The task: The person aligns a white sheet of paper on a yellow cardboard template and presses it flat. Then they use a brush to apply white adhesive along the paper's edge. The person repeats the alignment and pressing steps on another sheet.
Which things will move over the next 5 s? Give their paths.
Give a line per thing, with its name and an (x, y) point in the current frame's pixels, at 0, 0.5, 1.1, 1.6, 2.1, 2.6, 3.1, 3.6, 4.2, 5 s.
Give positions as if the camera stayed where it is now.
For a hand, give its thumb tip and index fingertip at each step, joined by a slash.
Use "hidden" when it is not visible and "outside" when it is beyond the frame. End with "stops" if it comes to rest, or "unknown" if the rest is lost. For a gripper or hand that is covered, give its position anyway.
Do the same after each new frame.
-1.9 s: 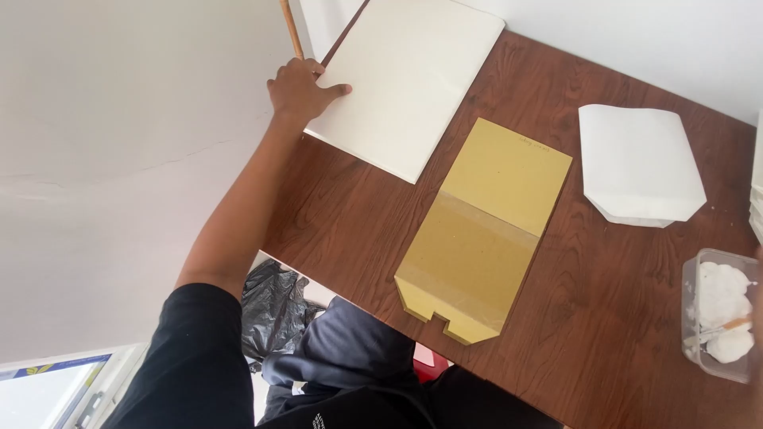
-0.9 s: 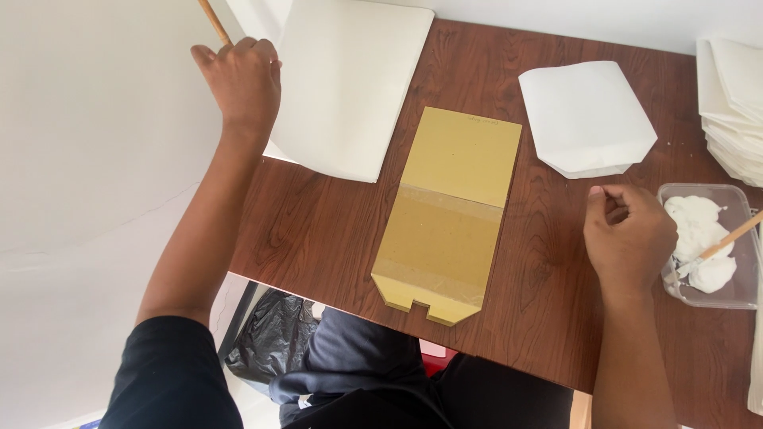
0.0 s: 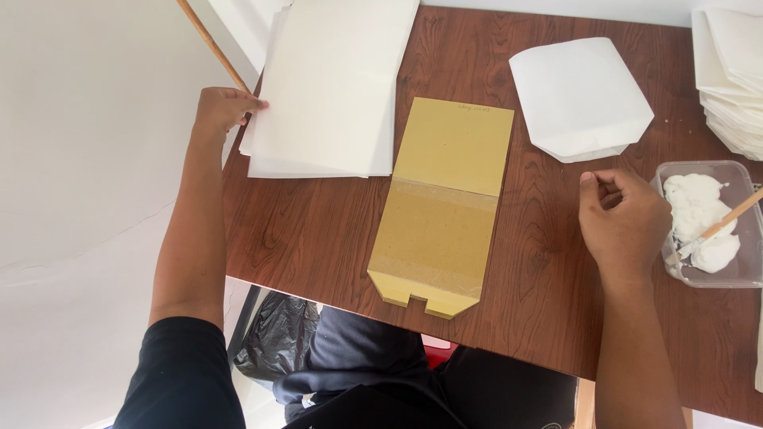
white paper sheet: (328, 81) (326, 82) (307, 85) (287, 104) (332, 162) (367, 289) (485, 291) (592, 321) (603, 324) (474, 268)
yellow cardboard template: (442, 205) (442, 205) (442, 205) (442, 205) (442, 205) (442, 205) (442, 205) (446, 193) (460, 199) (308, 190)
left hand: (267, 103)/(254, 107) (269, 100)/(253, 98) (250, 70)/(243, 71) (267, 39)/(263, 49) (345, 143)/(346, 155) (385, 208)/(373, 195) (387, 174)/(384, 164) (429, 244)/(400, 203) (423, 235)/(410, 208) (266, 255)/(256, 237)
right hand: (590, 176)/(587, 191) (587, 178)/(583, 191) (587, 178)/(585, 189) (590, 176)/(586, 190) (552, 177)/(549, 184) (506, 209)/(486, 167) (615, 271)/(613, 275) (720, 366)/(731, 363) (716, 368)/(723, 365) (575, 283)/(590, 285)

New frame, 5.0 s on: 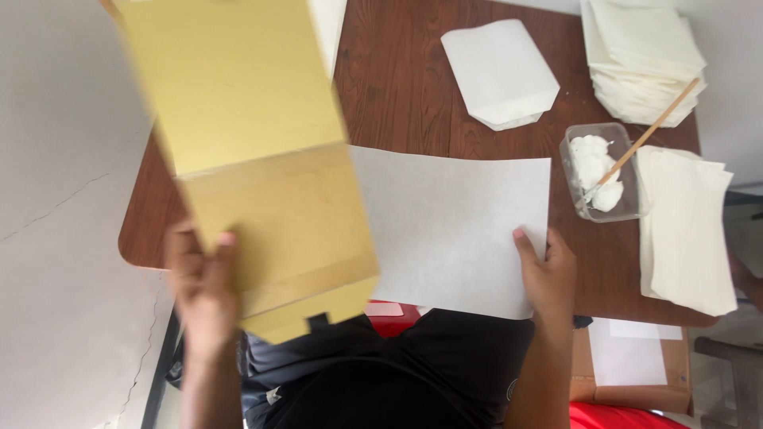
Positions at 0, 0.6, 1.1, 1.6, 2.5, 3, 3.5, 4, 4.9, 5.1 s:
white paper sheet: (435, 229) (366, 276) (349, 226) (369, 192) (398, 218) (385, 227) (385, 227) (385, 227) (386, 220) (389, 217)
yellow cardboard template: (262, 167) (443, 169) (414, 161) (462, 157) (479, 177) (470, 183) (470, 184) (473, 182) (469, 179) (475, 168)
left hand: (228, 236)/(213, 218) (395, 211)/(394, 193) (373, 199)/(373, 180) (423, 194)/(419, 175) (362, 213)/(351, 176) (218, 146)/(230, 125) (280, 116)/(274, 85) (288, 118)/(278, 86) (330, 204)/(323, 177) (324, 205)/(329, 188)
right hand: (517, 231)/(527, 233) (482, 246)/(495, 229) (497, 221)/(491, 199) (501, 208)/(525, 167) (522, 207)/(531, 180) (513, 211)/(516, 185) (513, 213)/(516, 188) (516, 211)/(523, 188) (512, 205)/(512, 194) (520, 198)/(519, 187)

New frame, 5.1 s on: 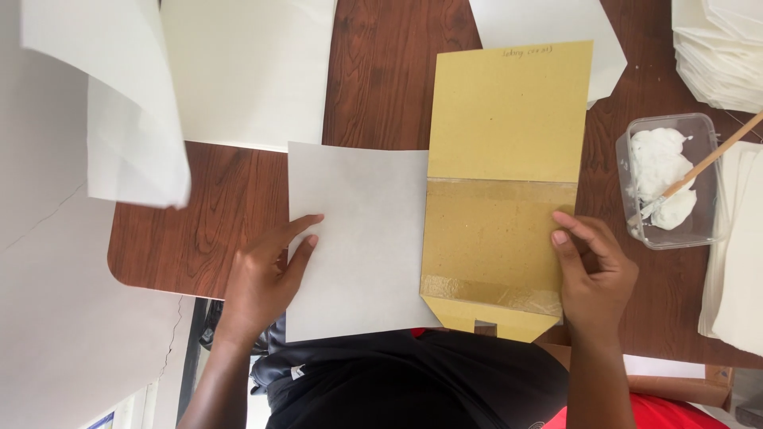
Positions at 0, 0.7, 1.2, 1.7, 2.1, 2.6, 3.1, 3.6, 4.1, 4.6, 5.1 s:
white paper sheet: (393, 242) (378, 247) (383, 249) (452, 247) (442, 244) (429, 254) (435, 253) (432, 260) (419, 268) (408, 269) (417, 280)
yellow cardboard template: (501, 191) (463, 169) (456, 166) (450, 146) (445, 143) (448, 147) (451, 149) (451, 152) (439, 164) (435, 168) (431, 172)
left hand: (312, 242)/(319, 219) (300, 249)/(309, 227) (407, 280)/(415, 255) (476, 284)/(499, 240) (409, 208)/(441, 200) (393, 178)/(402, 142) (391, 174)/(366, 149) (396, 210)/(386, 178) (383, 202)/(361, 170) (365, 193)/(369, 192) (370, 194)/(371, 200)
right hand: (556, 230)/(557, 215) (514, 201)/(515, 182) (511, 204)/(511, 179) (518, 211)/(514, 192) (529, 205)/(518, 198) (466, 186)/(459, 172) (508, 155)/(517, 138) (511, 153)/(514, 146) (505, 172)/(510, 143) (502, 179)/(499, 153) (478, 211)/(496, 151)

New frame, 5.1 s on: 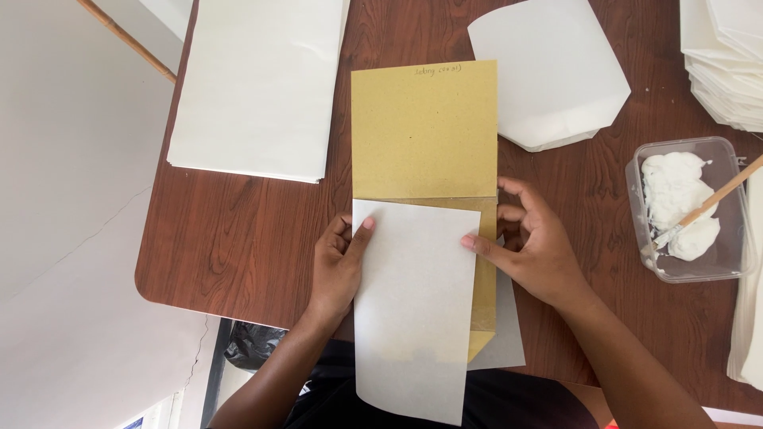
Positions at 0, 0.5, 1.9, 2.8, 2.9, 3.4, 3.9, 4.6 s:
white paper sheet: (415, 307) (448, 302) (446, 298) (448, 299) (446, 299) (444, 299) (437, 298) (409, 300)
yellow cardboard template: (424, 201) (432, 204) (439, 202) (439, 205) (440, 206) (437, 207) (433, 209) (391, 201)
left hand: (366, 221)/(370, 227) (389, 237)/(392, 220) (386, 220)/(390, 229) (367, 221)/(390, 243) (368, 218)/(391, 242) (377, 218)/(389, 241) (378, 209)/(387, 230) (361, 199)/(364, 215)
right hand: (468, 242)/(487, 181) (483, 215)/(492, 175) (496, 225)/(506, 192) (501, 226)/(507, 197) (501, 227)/(508, 198) (498, 227)/(504, 195) (497, 228)/(501, 198) (500, 208)/(484, 194)

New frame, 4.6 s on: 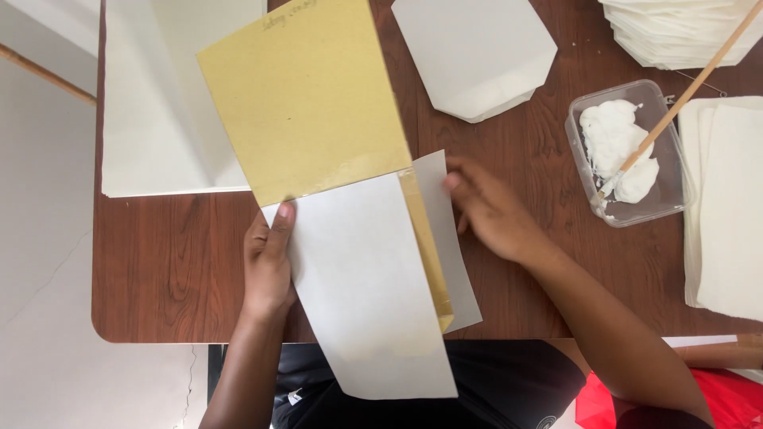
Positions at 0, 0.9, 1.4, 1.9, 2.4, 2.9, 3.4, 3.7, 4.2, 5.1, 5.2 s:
white paper sheet: (372, 286) (402, 254) (401, 258) (387, 255) (384, 251) (383, 248) (385, 249) (386, 249) (389, 250) (391, 254) (390, 259)
yellow cardboard template: (337, 191) (376, 170) (381, 169) (374, 167) (370, 163) (369, 163) (369, 163) (369, 163) (369, 163) (376, 169) (377, 173)
left hand: (305, 194)/(313, 209) (341, 180)/(322, 216) (343, 214)/(335, 188) (345, 199)/(348, 173) (349, 209)/(351, 175) (356, 216)/(355, 177) (359, 214)/(356, 177) (358, 214)/(357, 172) (363, 213)/(360, 167) (423, 100)/(373, 55) (424, 103)/(375, 58)
right hand: (445, 178)/(431, 168) (453, 197)/(452, 200) (455, 194)/(456, 197) (451, 194)/(457, 207) (441, 190)/(451, 208) (427, 185)/(435, 201) (423, 182)/(429, 198) (432, 181)/(441, 196) (467, 210)/(473, 221) (468, 197)/(473, 214) (467, 196)/(474, 214)

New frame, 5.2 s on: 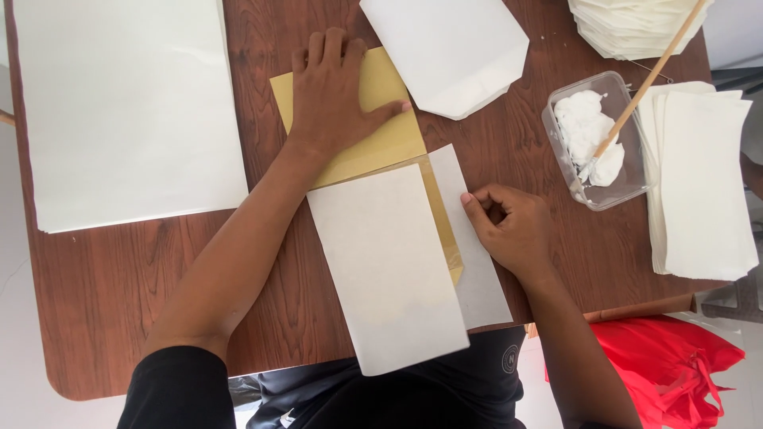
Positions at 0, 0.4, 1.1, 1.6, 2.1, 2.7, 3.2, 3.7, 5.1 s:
white paper sheet: (393, 265) (388, 275) (387, 275) (382, 282) (381, 287) (400, 262) (397, 260) (396, 258) (395, 252)
left hand: (413, 102)/(358, 57) (412, 100)/(359, 59) (415, 99)/(360, 57) (414, 98)/(362, 60) (305, 223)/(339, 182) (350, 270)/(347, 237) (371, 294)/(363, 225) (389, 323)/(381, 224) (400, 300)/(400, 241)
right hand: (466, 194)/(473, 211) (466, 197)/(475, 215) (465, 200)/(475, 219) (461, 203)/(471, 222) (462, 201)/(465, 215) (462, 202)/(465, 218) (453, 203)/(459, 219) (444, 203)/(448, 220) (486, 315)/(509, 302)

